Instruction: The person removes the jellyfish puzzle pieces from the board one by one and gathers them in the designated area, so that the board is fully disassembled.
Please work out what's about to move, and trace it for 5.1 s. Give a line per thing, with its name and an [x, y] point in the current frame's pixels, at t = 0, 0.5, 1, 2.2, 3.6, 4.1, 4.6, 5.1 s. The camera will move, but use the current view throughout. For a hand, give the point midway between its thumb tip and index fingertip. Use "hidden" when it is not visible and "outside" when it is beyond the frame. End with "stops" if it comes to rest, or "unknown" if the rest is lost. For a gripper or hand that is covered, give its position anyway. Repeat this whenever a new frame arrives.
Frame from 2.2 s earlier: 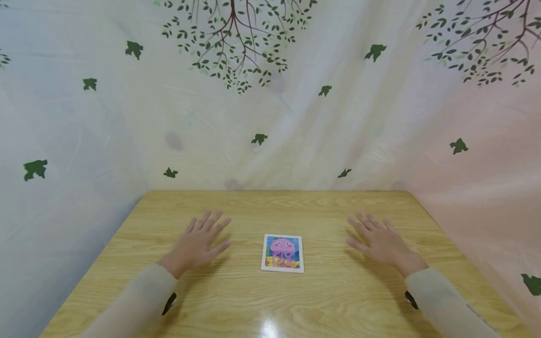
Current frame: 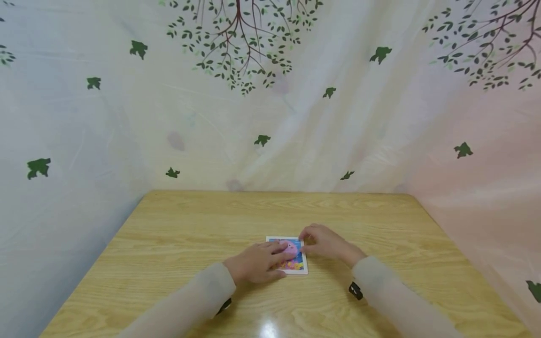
blue and pink corner puzzle piece: [296, 244] [297, 244] [297, 244] [296, 242] [368, 241] stops
right hand: [300, 245] [300, 245] [299, 246] [298, 243] [365, 239] [369, 240] [370, 235] [349, 233]

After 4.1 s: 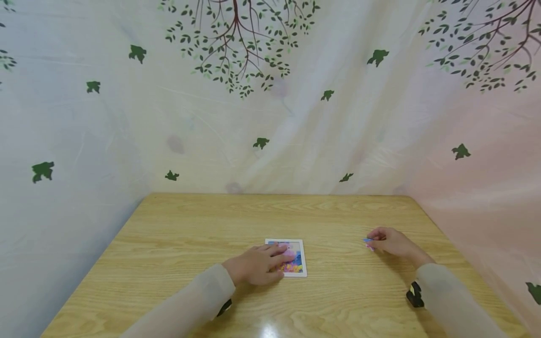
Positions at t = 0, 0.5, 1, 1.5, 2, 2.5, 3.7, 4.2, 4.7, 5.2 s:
pink puzzle piece with jellyfish eyes: [285, 244] [285, 244] [285, 244] [285, 244] [285, 244] [284, 247] [283, 246] [284, 242] [306, 237] [339, 237]
right hand: [368, 242] [369, 237] [348, 234] [318, 239] [292, 246] [289, 248] [285, 244] [288, 241] [305, 235] [339, 235]

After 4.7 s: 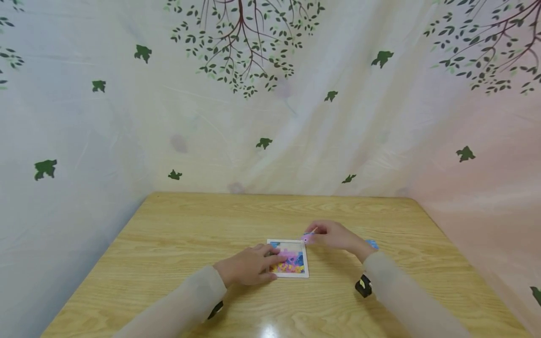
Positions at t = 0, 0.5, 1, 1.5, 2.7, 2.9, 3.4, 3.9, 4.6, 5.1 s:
pink puzzle piece with jellyfish eyes: [309, 238] [342, 238] [357, 243] [357, 244] hidden hidden [360, 244] stops
right hand: [307, 236] [342, 237] [355, 241] [355, 243] [342, 237] [329, 237] [298, 241] [282, 247] [280, 247] [279, 243]

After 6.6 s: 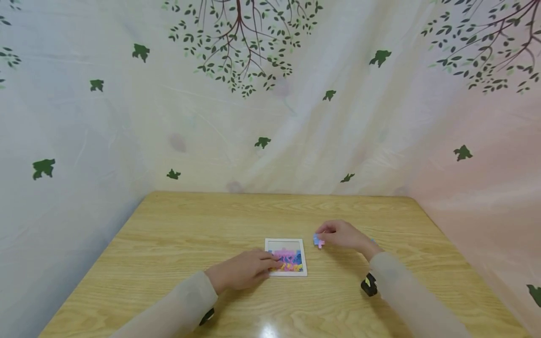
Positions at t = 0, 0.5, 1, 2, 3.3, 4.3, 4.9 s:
light blue corner puzzle piece with pink tab: [319, 240] [336, 240] [342, 241] stops
right hand: [317, 235] [335, 236] [341, 238] [334, 235] [296, 255] stops

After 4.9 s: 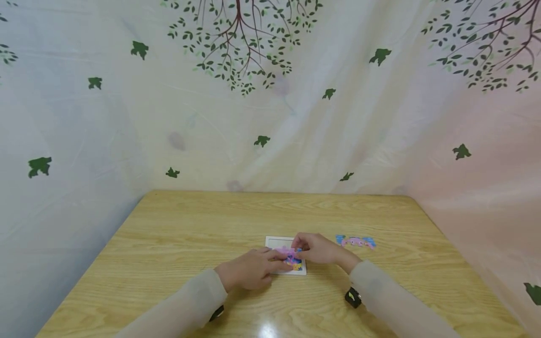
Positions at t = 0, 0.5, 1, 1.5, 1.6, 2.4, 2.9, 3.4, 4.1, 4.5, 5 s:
pink and dark blue edge puzzle piece: [296, 251] [308, 247] [344, 249] [370, 254] [373, 254] stops
right hand: [295, 252] [308, 246] [341, 248] [369, 252] [371, 253] [372, 253] [372, 251] [356, 246] [319, 245] [294, 249] [287, 253]

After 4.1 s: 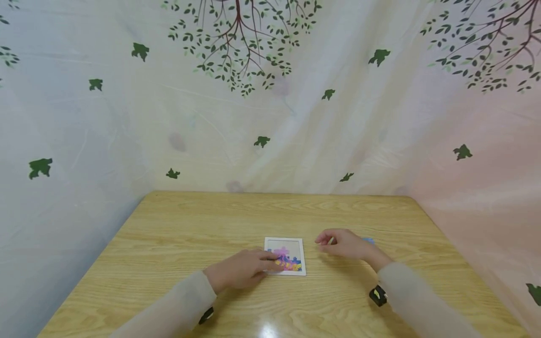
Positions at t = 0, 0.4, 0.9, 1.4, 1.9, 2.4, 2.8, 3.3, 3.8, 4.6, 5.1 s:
pink and purple puzzle piece with tentacles: [284, 254] [284, 254] [284, 255] [284, 254] [285, 251] [289, 248] [308, 252] [336, 255] [359, 257] stops
right hand: [319, 246] [294, 250] [287, 254] [286, 254] [286, 251] [289, 244] [306, 246] [334, 250] [356, 253] [356, 252] [353, 249]

